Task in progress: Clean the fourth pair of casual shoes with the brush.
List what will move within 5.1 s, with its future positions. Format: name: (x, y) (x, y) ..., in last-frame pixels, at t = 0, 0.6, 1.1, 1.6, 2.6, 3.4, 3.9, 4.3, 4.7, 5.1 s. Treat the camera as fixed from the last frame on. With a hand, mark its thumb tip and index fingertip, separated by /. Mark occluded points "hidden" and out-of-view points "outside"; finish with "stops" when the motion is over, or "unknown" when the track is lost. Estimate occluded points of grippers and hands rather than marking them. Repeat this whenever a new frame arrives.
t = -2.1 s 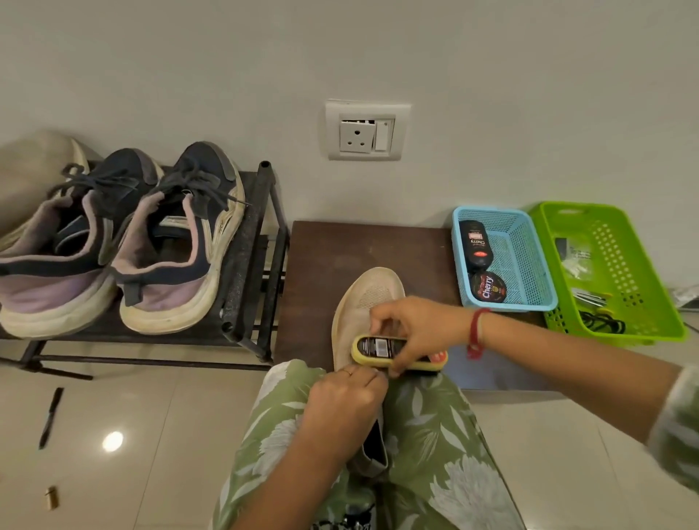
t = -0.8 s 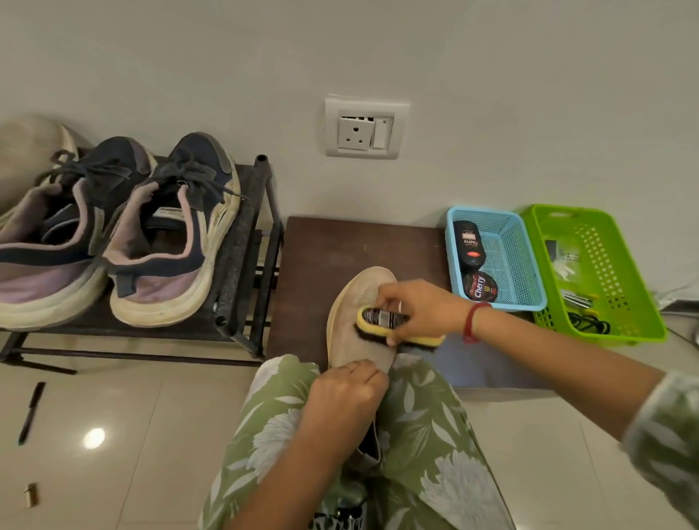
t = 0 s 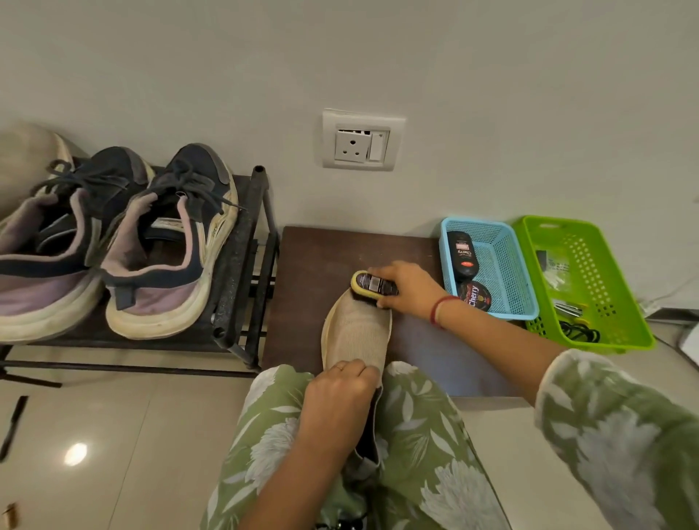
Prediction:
yellow shoe brush: (388, 292) (384, 273) (390, 260) (395, 271) (390, 275) (396, 326) (386, 301) (362, 271) (401, 332) (378, 257)
left hand: (361, 385)/(365, 398) (355, 410)/(363, 403) (355, 408)/(363, 400) (355, 403)/(366, 397) (361, 390)/(368, 395) (364, 385)/(368, 391) (365, 382)/(368, 395) (368, 405)/(373, 404) (377, 414)/(379, 410) (365, 426)/(378, 412)
right hand: (377, 306)/(369, 268) (374, 283)/(372, 250) (381, 268)/(381, 235) (384, 283)/(384, 253) (376, 277)/(383, 249) (388, 337)/(381, 314) (376, 308)/(370, 291) (351, 272)/(349, 254) (392, 344)/(384, 316) (368, 254)/(368, 237)

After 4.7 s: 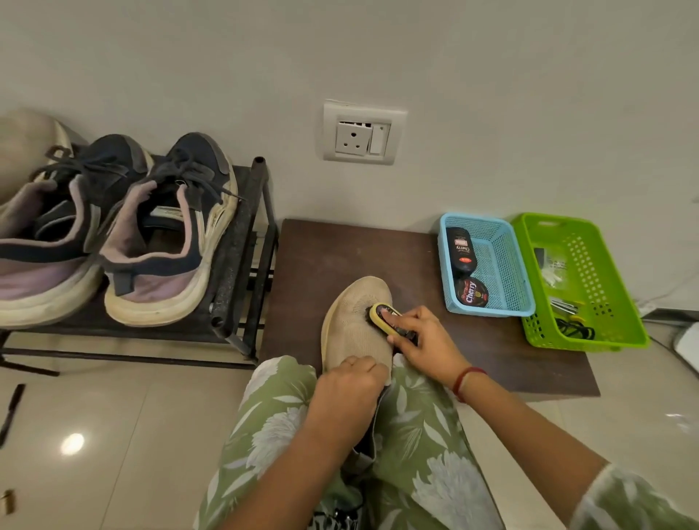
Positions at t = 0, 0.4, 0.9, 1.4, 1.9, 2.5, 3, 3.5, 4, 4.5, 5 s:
beige slip-on shoe: (356, 361) (354, 361) (355, 363) (363, 346) (327, 307) (323, 317) (323, 318) (326, 317) (331, 323) (333, 322) (332, 316)
yellow shoe brush: (398, 327) (376, 252) (376, 322) (400, 287) (385, 293) (367, 329) (374, 323) (396, 303) (390, 316) (372, 324) (402, 306)
left hand: (372, 406)/(375, 402) (361, 418)/(373, 404) (328, 369)/(320, 352) (339, 335)/(338, 305) (330, 309)/(339, 272) (306, 357)/(312, 324) (309, 365)/(317, 328) (307, 338)/(315, 322) (312, 357)/(321, 340) (322, 313)/(326, 310) (314, 346)/(327, 339)
right hand: (389, 339)/(381, 310) (366, 249)/(367, 232) (364, 331)/(355, 307) (386, 293)/(386, 267) (372, 292)/(383, 268) (357, 330)/(363, 304) (362, 323)/(370, 296) (382, 293)/(391, 273) (376, 311)/(379, 289) (361, 323)/(366, 297) (388, 299)/(399, 280)

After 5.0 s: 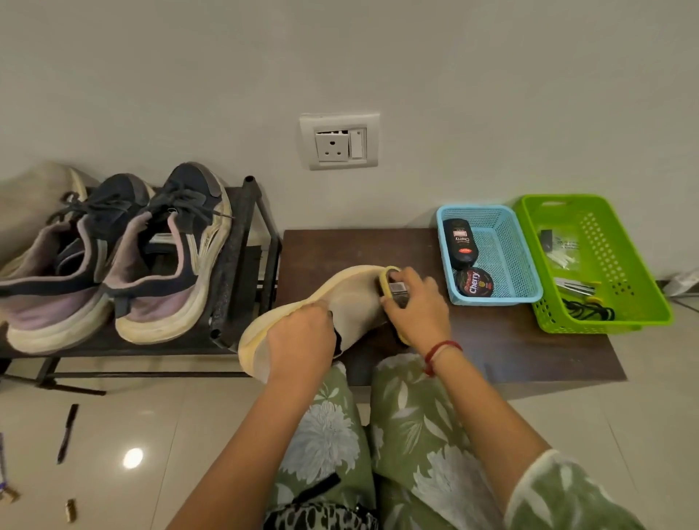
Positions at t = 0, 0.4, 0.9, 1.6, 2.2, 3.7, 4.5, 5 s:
beige slip-on shoe: (328, 319) (335, 322) (336, 320) (345, 322) (326, 340) (318, 404) stops
yellow shoe brush: (398, 303) (369, 322) (375, 351) (391, 322) (382, 351) (346, 426) (346, 413) (351, 413)
left hand: (313, 349)/(322, 341) (324, 346)/(327, 344) (322, 314)/(321, 319) (335, 352)/(308, 310) (311, 386)/(225, 341) (347, 453)/(256, 371) (343, 459)/(253, 367) (340, 459)/(250, 368)
right hand: (383, 297)/(393, 278) (360, 315)/(366, 292) (347, 336)/(363, 321) (365, 317)/(399, 288) (347, 347)/(360, 323) (327, 438)/(317, 388) (331, 412)/(330, 379) (336, 420)/(337, 383)

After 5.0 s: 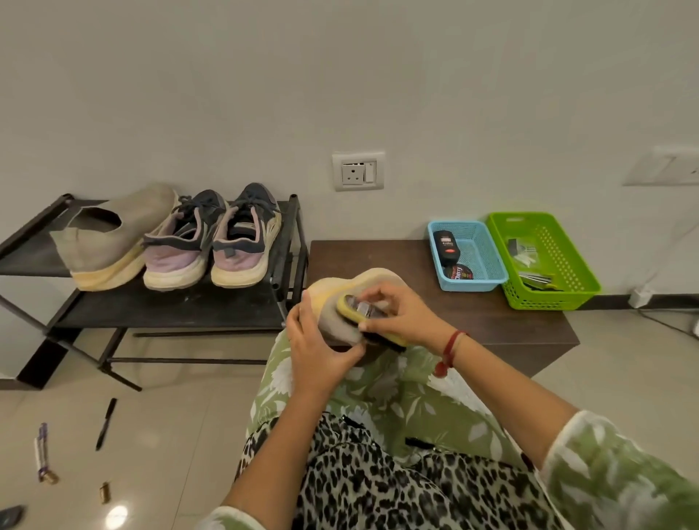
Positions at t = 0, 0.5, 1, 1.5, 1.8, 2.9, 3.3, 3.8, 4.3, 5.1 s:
beige slip-on shoe: (349, 308) (348, 307) (351, 304) (351, 305) (350, 306) (358, 304) (356, 302) (361, 305) (371, 302) (361, 309)
yellow shoe brush: (371, 319) (368, 297) (385, 296) (383, 299) (381, 292) (389, 311) (394, 307) (390, 308) (402, 312) (400, 296)
left hand: (365, 343)/(307, 289) (366, 339)/(305, 289) (367, 338)/(307, 287) (366, 337)/(309, 287) (365, 336)/(306, 290) (360, 336)/(303, 290) (358, 325)/(302, 292) (355, 333)/(305, 296) (356, 302)/(333, 287) (351, 330)/(336, 300)
right hand: (362, 324)/(363, 300) (355, 303)/(362, 279) (373, 307)/(375, 281) (372, 309)/(374, 285) (369, 304)/(370, 278) (376, 318)/(375, 300) (370, 313)/(388, 293) (381, 319)/(378, 293) (391, 325)/(389, 307) (386, 296)/(391, 280)

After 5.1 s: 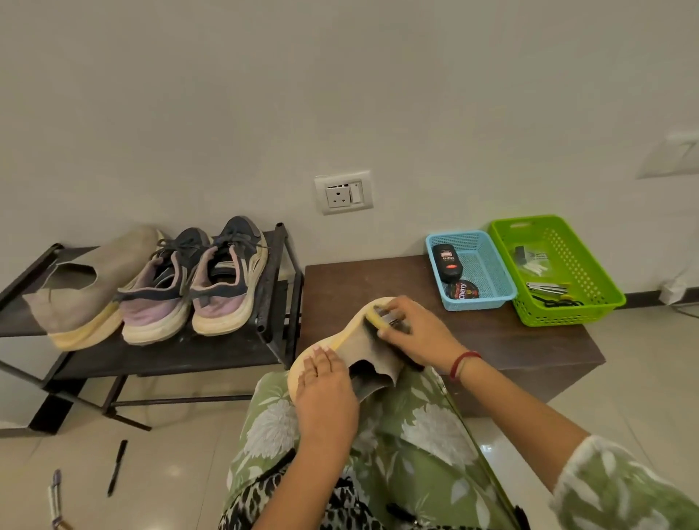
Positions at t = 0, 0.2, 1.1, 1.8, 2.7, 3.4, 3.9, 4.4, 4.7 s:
yellow shoe brush: (393, 331) (411, 326) (403, 327) (413, 323) (415, 322) (416, 316) (361, 336) (351, 363) (361, 347)
left hand: (342, 375)/(324, 341) (342, 377)/(325, 343) (345, 375)/(331, 340) (348, 368)/(331, 340) (347, 370)/(334, 340) (354, 396)/(337, 365) (363, 406)/(307, 349) (365, 406)/(309, 337) (363, 406)/(306, 337)
right hand: (378, 333)/(383, 313) (395, 330)/(401, 307) (395, 335)/(397, 311) (397, 326)/(404, 304) (402, 325)/(409, 308) (404, 316)/(413, 308) (346, 339)/(347, 317) (337, 373)/(329, 346) (345, 350)/(343, 332)

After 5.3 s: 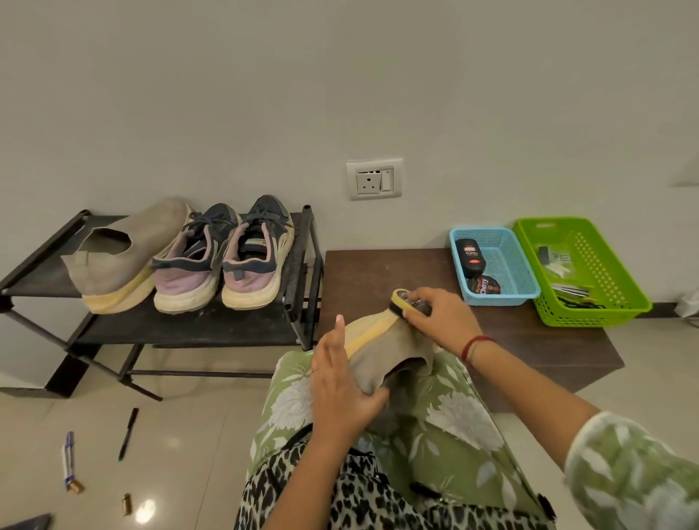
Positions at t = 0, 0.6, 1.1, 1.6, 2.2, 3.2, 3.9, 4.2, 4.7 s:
beige slip-on shoe: (379, 343) (371, 337) (371, 339) (380, 333) (380, 333) (367, 331) (359, 336) (370, 336) (372, 332)
yellow shoe brush: (415, 310) (387, 328) (416, 304) (447, 303) (455, 306) (378, 320) (346, 334) (434, 291) (444, 291)
left hand: (384, 385)/(338, 316) (368, 379)/(333, 319) (365, 377)/(332, 320) (363, 373)/(329, 319) (365, 371)/(330, 317) (369, 361)/(296, 308) (364, 366)/(288, 311) (359, 371)/(296, 309) (360, 365)/(301, 309)
right hand: (405, 309)/(405, 294) (380, 334)/(377, 313) (404, 305)/(406, 294) (443, 292)/(448, 288) (450, 293)/(452, 293) (370, 320)/(365, 296) (338, 340)/(334, 318) (420, 291)/(425, 280) (433, 290)/(437, 280)

